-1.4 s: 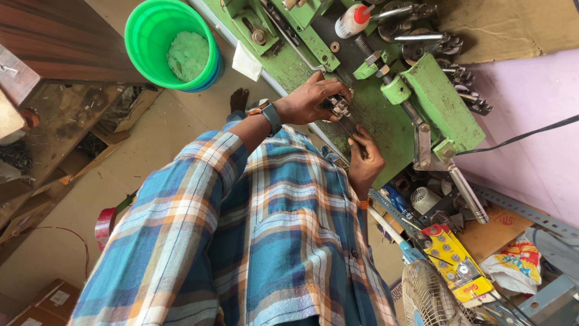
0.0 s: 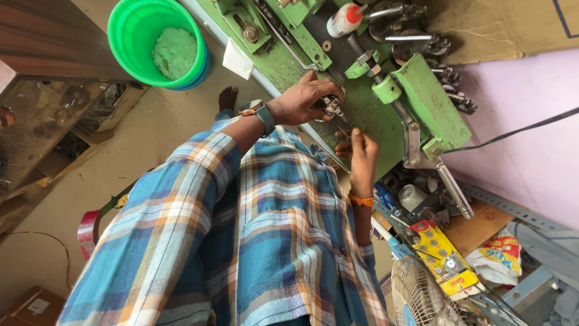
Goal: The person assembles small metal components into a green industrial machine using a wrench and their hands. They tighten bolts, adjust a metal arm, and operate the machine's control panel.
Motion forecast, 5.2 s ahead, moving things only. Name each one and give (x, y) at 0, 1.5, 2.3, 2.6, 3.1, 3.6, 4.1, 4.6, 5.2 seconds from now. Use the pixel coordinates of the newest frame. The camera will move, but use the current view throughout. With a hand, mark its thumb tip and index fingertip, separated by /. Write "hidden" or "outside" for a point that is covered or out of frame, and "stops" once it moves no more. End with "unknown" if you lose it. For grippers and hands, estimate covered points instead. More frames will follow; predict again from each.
L-shaped Allen key: (345, 129) (345, 120) (341, 117) (339, 119) (339, 114) (336, 116) (342, 118) (344, 120) (349, 120)
left hand: (329, 125)/(342, 101) (321, 121)/(338, 95) (315, 126)/(340, 99) (313, 124)/(338, 100) (312, 126)/(335, 101) (313, 129)/(333, 102) (316, 126)/(335, 101) (315, 123)/(337, 90) (314, 120)/(336, 89)
right hand: (358, 128)/(345, 134) (353, 130)/(356, 124) (348, 126)/(351, 120) (346, 128)/(350, 124) (347, 124)/(350, 117) (344, 124)/(348, 119) (356, 117)/(345, 111) (354, 123)/(351, 125) (366, 112)/(354, 117)

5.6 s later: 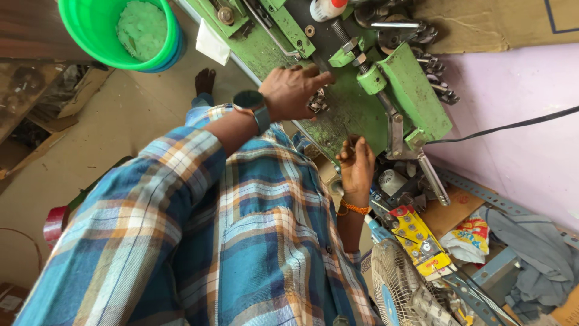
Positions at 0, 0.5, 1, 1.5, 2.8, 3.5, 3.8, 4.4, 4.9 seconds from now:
metal clamp assembly with round base: (317, 101) (308, 93) (308, 101) (305, 101) (302, 105) stops
L-shaped Allen key: (348, 139) (341, 136) hidden hidden hidden (309, 137) (301, 142) (302, 144) (313, 121)
left hand: (309, 118)/(329, 81) (290, 105)/(331, 89) (308, 127)/(319, 88) (299, 123)/(322, 82) (298, 113)/(318, 86) (292, 118)/(311, 90) (290, 116)/(310, 93) (294, 116)/(313, 94) (298, 114)/(310, 94)
right hand: (362, 140)/(351, 139) (350, 127)/(342, 123) (324, 101)/(320, 89) (318, 96)/(316, 90) (351, 106)/(357, 105) (316, 130)/(315, 126) (316, 130)/(312, 127) (312, 132)/(300, 131) (315, 129)/(314, 119)

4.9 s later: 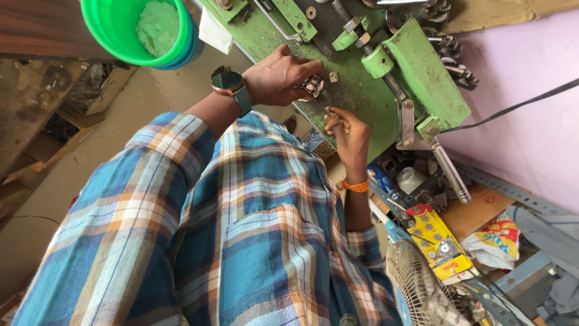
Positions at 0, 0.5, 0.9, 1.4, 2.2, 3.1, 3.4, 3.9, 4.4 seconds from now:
metal clamp assembly with round base: (311, 87) (311, 85) (302, 90) (302, 85) (307, 88) (307, 91) (303, 90) (302, 89) (295, 85)
L-shaped Allen key: (327, 108) (351, 104) (341, 99) (320, 100) (323, 95) (333, 96) stops
left hand: (311, 99)/(324, 76) (309, 99)/(319, 74) (298, 105)/(314, 81) (298, 109)/(321, 77) (301, 112)/(319, 79) (308, 109)/(313, 75) (299, 101)/(309, 74) (296, 100)/(307, 70) (285, 88)/(293, 71)
right hand: (330, 116)/(329, 106) (362, 112)/(364, 108) (347, 103)/(348, 103) (333, 103)/(332, 104) (332, 99)/(330, 101) (356, 92)/(360, 79) (320, 80)/(316, 69) (357, 93)/(365, 88) (343, 89)/(344, 88)

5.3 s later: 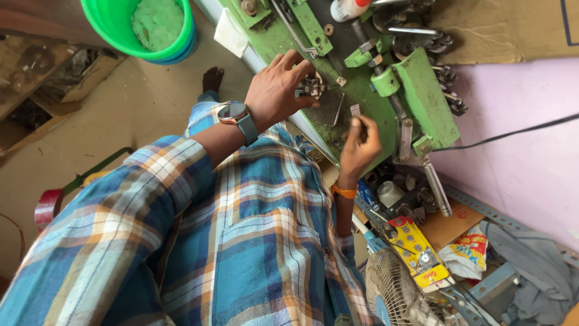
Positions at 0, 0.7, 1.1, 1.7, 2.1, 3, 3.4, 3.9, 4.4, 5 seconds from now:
small silver metal block: (356, 110) (356, 110) (356, 110) (356, 110) (351, 109) (350, 112) (361, 121) (364, 125) (356, 135) (313, 128)
left hand: (314, 104)/(309, 73) (307, 105)/(322, 73) (313, 109)/(321, 81) (314, 109)/(326, 81) (322, 104)/(327, 75) (329, 124)/(331, 112) (343, 129)/(346, 117) (347, 133)/(352, 121) (343, 135)/(346, 128) (332, 101)/(332, 96)
right hand: (354, 118)/(358, 114) (325, 102)/(329, 91) (324, 104)/(328, 94) (361, 122)/(366, 118) (353, 118)/(362, 115) (343, 123)/(354, 114) (348, 128)/(353, 121) (349, 132)/(364, 119) (345, 137)/(352, 130) (315, 127)/(314, 125)

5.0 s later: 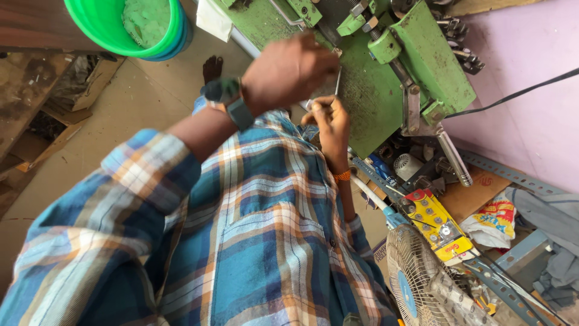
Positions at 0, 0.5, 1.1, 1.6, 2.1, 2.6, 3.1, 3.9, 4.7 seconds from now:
metal clamp assembly with round base: (308, 59) (309, 64) (305, 69) (305, 68) (320, 66) (315, 71) (298, 81) (315, 75) (317, 69)
L-shaped Allen key: (338, 82) (338, 82) (338, 82) (338, 82) (338, 82) (338, 82) (338, 82) (337, 86) (351, 75)
small silver metal block: (310, 105) (333, 86) (322, 67) (321, 68) (338, 84) (363, 88) (380, 90) stops
left hand: (329, 73)/(329, 67) (316, 74)/(305, 53) (311, 41)/(304, 32) (312, 43)/(311, 35) (322, 67)/(327, 42) (319, 76)/(332, 54) (299, 90)/(308, 55) (320, 92)/(325, 63) (322, 87)/(329, 57)
right hand: (316, 104)/(315, 102) (344, 89)/(336, 82) (325, 64)/(321, 66) (322, 62)/(318, 64) (344, 82)/(341, 75) (361, 84)/(362, 77) (325, 96)/(313, 77) (332, 84)/(334, 72) (367, 79)/(370, 70)

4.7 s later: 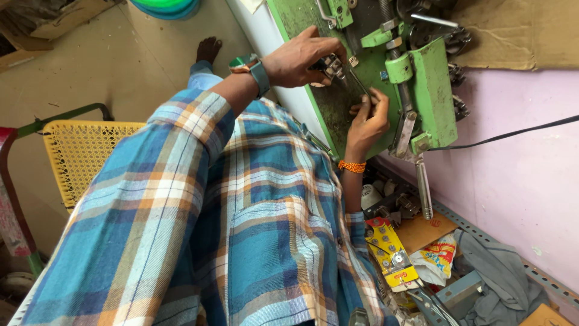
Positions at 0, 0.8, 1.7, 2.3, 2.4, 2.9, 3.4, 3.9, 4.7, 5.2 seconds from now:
L-shaped Allen key: (359, 84) (358, 93) (372, 98) (346, 77) (346, 74) (349, 95) (345, 90) (348, 91) (351, 94) (347, 98)
right hand: (367, 95)/(371, 88) (361, 106)/(365, 103) (375, 109)/(377, 106) (351, 86)/(351, 85) (352, 85)/(352, 84) (353, 107)/(358, 104) (347, 103)/(352, 101) (352, 99)/(356, 99) (344, 112)/(346, 98) (362, 97)/(345, 107)

